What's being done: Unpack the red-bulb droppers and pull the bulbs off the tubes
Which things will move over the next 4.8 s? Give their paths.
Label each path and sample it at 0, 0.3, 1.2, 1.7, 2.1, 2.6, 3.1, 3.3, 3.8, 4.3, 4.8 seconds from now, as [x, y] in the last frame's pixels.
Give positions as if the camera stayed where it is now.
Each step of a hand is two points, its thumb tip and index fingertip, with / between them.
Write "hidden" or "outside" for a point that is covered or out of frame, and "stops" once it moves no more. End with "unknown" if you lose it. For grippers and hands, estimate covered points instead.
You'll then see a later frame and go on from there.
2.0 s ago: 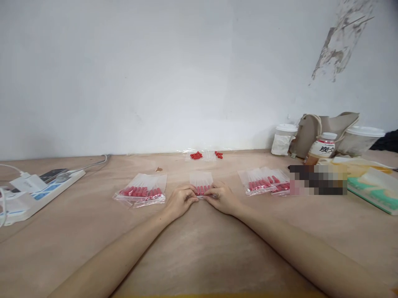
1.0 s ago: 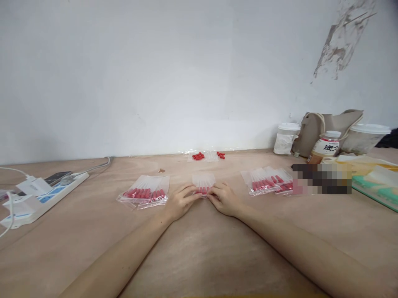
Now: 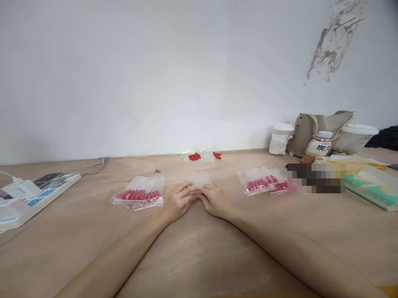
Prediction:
clear zip bag of droppers: [199, 185] [198, 187] [197, 194] [199, 196] [200, 196] [200, 196] [197, 195] stops
pair of red-bulb droppers: hidden hidden hidden hidden [204, 193] [208, 188] [211, 186] [229, 173] [224, 183] stops
left hand: [194, 198]/[197, 199] [196, 200]/[198, 203] [194, 206]/[194, 182] [194, 199]/[193, 192] [193, 200]/[197, 190] [193, 199]/[195, 190] stops
right hand: [199, 195]/[198, 197] [203, 190]/[202, 193] [215, 190]/[210, 190] [209, 196]/[205, 187] [206, 201]/[203, 192] [210, 194]/[209, 188] [217, 184]/[218, 183] [232, 170]/[234, 171] [222, 187]/[221, 187] [224, 187]/[224, 186] [222, 189]/[224, 183]

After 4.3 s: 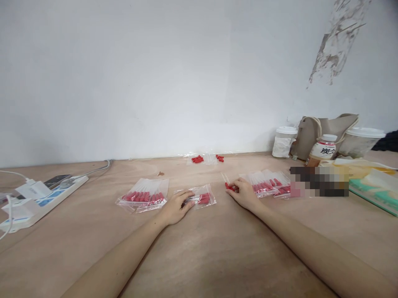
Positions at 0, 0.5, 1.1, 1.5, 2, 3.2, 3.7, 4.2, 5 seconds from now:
pair of red-bulb droppers: [229, 186] [228, 186] [220, 186] stops
pair of red-bulb droppers: hidden hidden [204, 197] [209, 195] [237, 169] [226, 188] stops
single red-bulb dropper: hidden hidden hidden hidden [202, 201] [202, 201] [202, 201] [202, 201] [220, 185]
right hand: [227, 190]/[228, 189] [225, 192]/[227, 186] [211, 200]/[204, 200] [215, 198]/[206, 196] [235, 171]/[234, 168] [226, 191]/[223, 186] [226, 189]/[221, 190] [222, 192]/[221, 192] [223, 183]/[222, 183]

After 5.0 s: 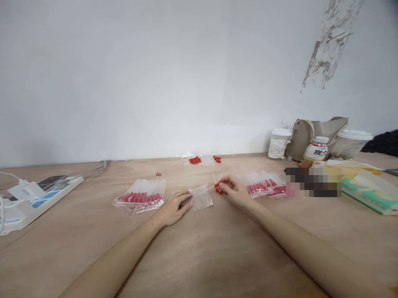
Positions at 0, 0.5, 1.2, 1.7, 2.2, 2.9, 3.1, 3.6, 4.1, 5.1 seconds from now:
clear zip bag of droppers: [198, 198] [195, 198] [190, 200] [150, 184] [153, 187] stops
clear zip bag of droppers: [149, 195] [149, 195] [149, 195] [149, 195] [149, 195] [182, 203] [182, 202] [194, 199] [194, 197] [195, 195]
single red-bulb dropper: [216, 185] [235, 185] [232, 189] hidden hidden [233, 188] stops
left hand: [191, 204]/[193, 195] [196, 206]/[198, 196] [180, 194]/[176, 196] [138, 179]/[131, 180] [155, 208]/[159, 208] [185, 196]/[188, 188] [167, 196]/[171, 189] [205, 210]/[204, 210] [200, 207]/[200, 210] [202, 204]/[205, 207]
right hand: [220, 183]/[218, 184] [236, 189]/[233, 186] [229, 195]/[228, 189] [229, 193]/[225, 190] [229, 193]/[226, 192] [210, 211]/[207, 202] [199, 208]/[195, 208] [212, 201]/[210, 203] [211, 204]/[209, 205] [207, 204]/[205, 207]

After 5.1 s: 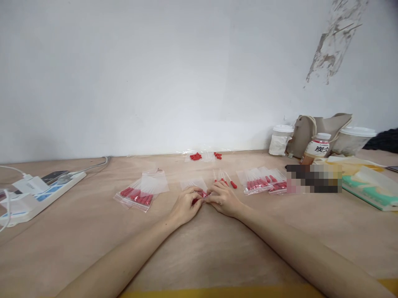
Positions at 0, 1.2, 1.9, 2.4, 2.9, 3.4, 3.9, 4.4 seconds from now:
clear zip bag of droppers: [196, 190] [197, 196] [196, 200] [194, 199] stops
small bunch of red-bulb droppers: hidden hidden hidden [202, 200] [210, 200] [221, 185] [237, 171] [230, 178]
left hand: [202, 199]/[206, 202] [196, 203]/[197, 198] [197, 207]/[199, 199] [197, 204]/[199, 197] [195, 204]/[197, 198] stops
right hand: [207, 199]/[205, 202] [211, 195]/[207, 193] [209, 202]/[204, 203] [204, 209]/[202, 200] [214, 204]/[213, 202] [225, 186]/[223, 182] [232, 172]/[234, 169] [224, 180]/[223, 178]

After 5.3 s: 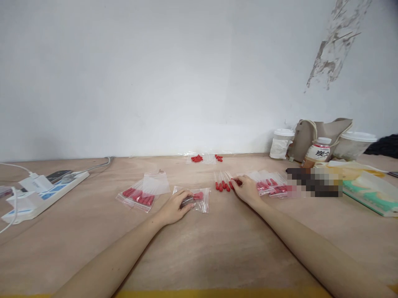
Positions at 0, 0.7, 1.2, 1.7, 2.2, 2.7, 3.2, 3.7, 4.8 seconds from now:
clear zip bag of droppers: [193, 199] [197, 202] [199, 203] [199, 204] [199, 202] [197, 202] [194, 203] [172, 183] [155, 176]
small bunch of red-bulb droppers: [198, 196] [201, 199] [203, 204] [210, 205] [218, 195] [235, 171] [229, 182] stops
left hand: [193, 203]/[196, 198] [196, 205]/[200, 199] [198, 214]/[202, 196] [198, 210]/[202, 196] [194, 211]/[195, 190] [187, 194]/[184, 197] [185, 198]/[183, 195] [169, 181]/[170, 176] [154, 187]/[159, 188]
right hand: [234, 181]/[231, 181] [210, 202]/[210, 203] [207, 207]/[208, 199] [214, 212]/[212, 203] [220, 198]/[220, 193] [230, 173]/[233, 172] [224, 182]/[224, 183] [227, 180]/[227, 182] [224, 196]/[221, 197]

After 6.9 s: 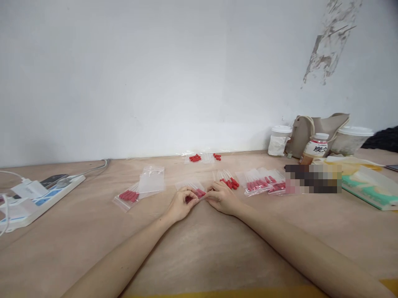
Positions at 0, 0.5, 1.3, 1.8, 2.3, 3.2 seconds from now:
clear zip bag of droppers: [192, 191] [191, 191] [191, 192] [193, 192] [192, 197] [192, 202]
left hand: [199, 199]/[198, 201] [199, 200]/[198, 201] [199, 197]/[202, 200] [196, 194]/[197, 197] [190, 191]/[197, 189] [192, 208]/[193, 194]
right hand: [209, 197]/[204, 199] [205, 198]/[203, 200] [203, 199]/[201, 202] [205, 197]/[204, 201] [203, 200]/[198, 197] [200, 209]/[198, 202]

